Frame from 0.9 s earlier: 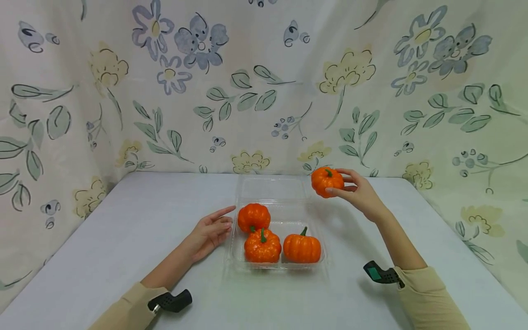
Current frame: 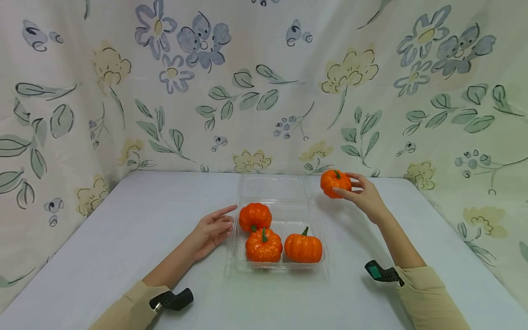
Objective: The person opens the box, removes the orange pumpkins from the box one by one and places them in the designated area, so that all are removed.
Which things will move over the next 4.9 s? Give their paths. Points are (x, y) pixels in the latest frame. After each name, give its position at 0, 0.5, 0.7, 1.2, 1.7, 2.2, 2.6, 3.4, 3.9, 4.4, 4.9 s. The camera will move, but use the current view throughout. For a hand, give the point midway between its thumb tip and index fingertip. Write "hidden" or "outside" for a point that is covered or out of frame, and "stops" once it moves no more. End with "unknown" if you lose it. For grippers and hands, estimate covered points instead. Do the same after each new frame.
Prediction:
small orange pumpkin: (336, 184) (337, 189) (337, 191) (336, 195) stops
right hand: (341, 181) (342, 186) (343, 188) (342, 191) (341, 194) (341, 194) (341, 194) (341, 193) (345, 191) (347, 187) (348, 181)

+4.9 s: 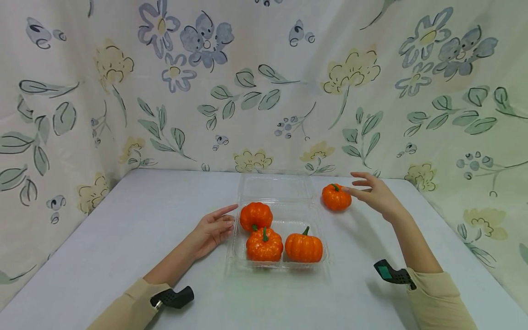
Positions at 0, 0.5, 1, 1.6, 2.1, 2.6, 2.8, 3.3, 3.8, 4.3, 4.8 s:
right hand: (349, 181) (342, 182) (336, 186) (331, 192) (324, 208) (316, 219) (313, 222) (307, 233) (304, 241) (301, 242) (299, 245)

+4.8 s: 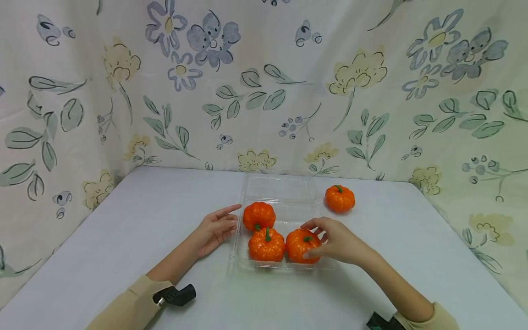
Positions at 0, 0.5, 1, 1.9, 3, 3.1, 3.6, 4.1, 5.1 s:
ribbed orange pumpkin: (304, 247) (300, 246) (297, 245) (299, 243) (305, 233) (305, 232) (311, 228) (317, 223) (339, 207)
right hand: (302, 246) (296, 246) (290, 245) (293, 240) (300, 230) (301, 229) (306, 224) (313, 218) (339, 204)

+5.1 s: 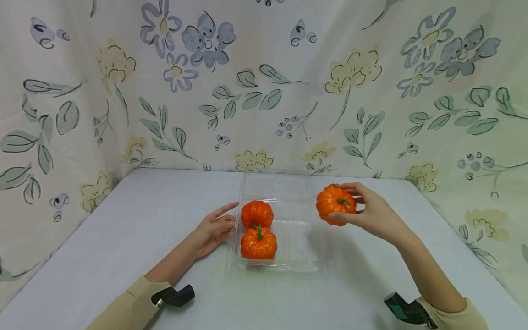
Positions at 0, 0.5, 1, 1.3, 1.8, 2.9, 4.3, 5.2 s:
ribbed orange pumpkin: (336, 205) (348, 201) (355, 199) (357, 197) (362, 193) (373, 185) (382, 190) (381, 196)
right hand: (335, 202) (346, 196) (353, 192) (356, 191) (362, 186) (376, 178) (386, 183) (386, 190)

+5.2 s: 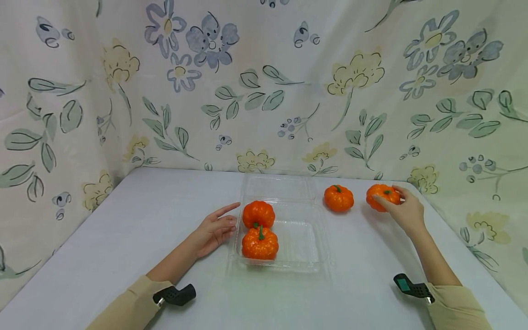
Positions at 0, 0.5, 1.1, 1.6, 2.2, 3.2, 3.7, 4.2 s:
right hand: (387, 191) (387, 196) (386, 200) (385, 200) (386, 200) (391, 192) (391, 183) (380, 177)

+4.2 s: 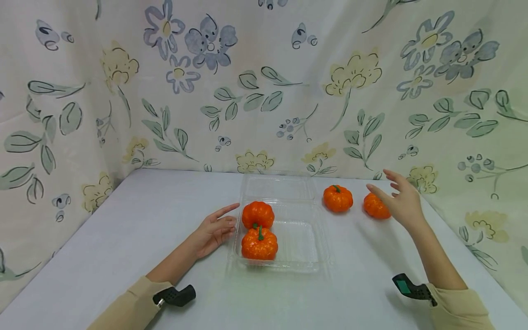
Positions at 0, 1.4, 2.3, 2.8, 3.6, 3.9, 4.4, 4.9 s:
right hand: (378, 177) (330, 192) (298, 213) (284, 227) (269, 238) (261, 242) (258, 243) (256, 244)

